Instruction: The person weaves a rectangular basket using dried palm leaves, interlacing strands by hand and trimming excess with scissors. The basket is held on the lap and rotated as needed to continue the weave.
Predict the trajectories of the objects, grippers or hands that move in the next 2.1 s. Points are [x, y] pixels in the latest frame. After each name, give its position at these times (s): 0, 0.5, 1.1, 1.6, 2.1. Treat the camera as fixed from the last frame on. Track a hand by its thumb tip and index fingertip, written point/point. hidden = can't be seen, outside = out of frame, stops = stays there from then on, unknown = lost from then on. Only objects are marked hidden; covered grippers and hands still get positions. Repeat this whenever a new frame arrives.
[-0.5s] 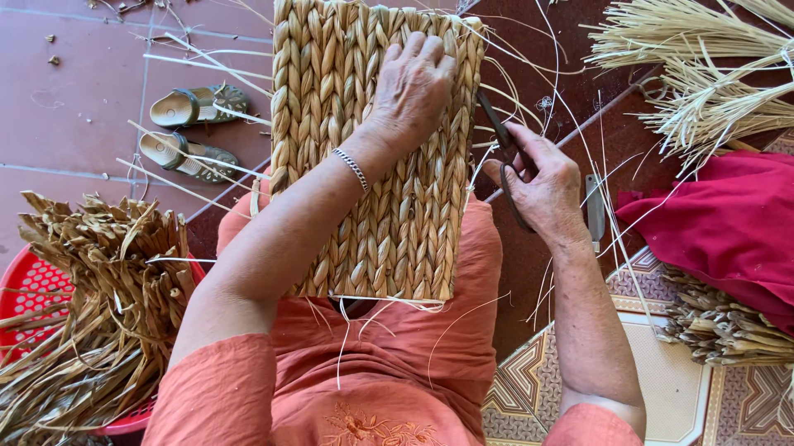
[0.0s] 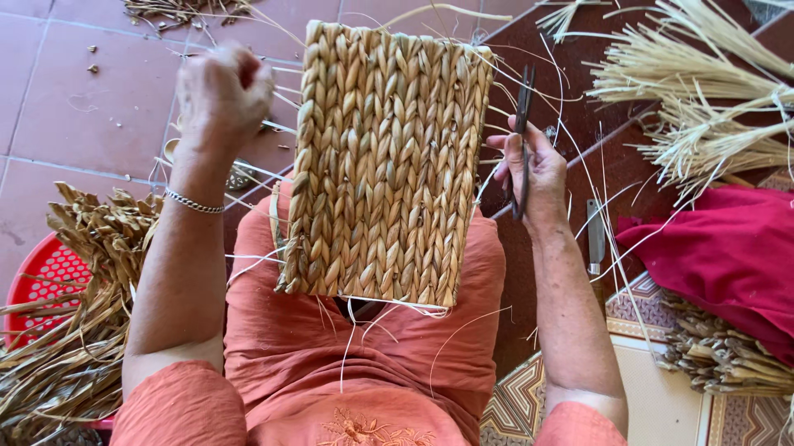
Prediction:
woven rectangular basket with frame: [387, 164] [387, 147] [422, 67] [402, 208] [419, 232]
black metal scissors: [521, 139] [518, 106] [630, 124] [554, 275] [551, 285]
left hand: [263, 68]/[257, 71] [308, 85]/[307, 99] [264, 69]/[301, 58] [315, 269]/[319, 235] [323, 273]/[334, 251]
right hand: [514, 140]/[510, 122] [515, 95]/[505, 87] [618, 100]/[604, 68] [506, 283]/[534, 244] [521, 295]/[532, 278]

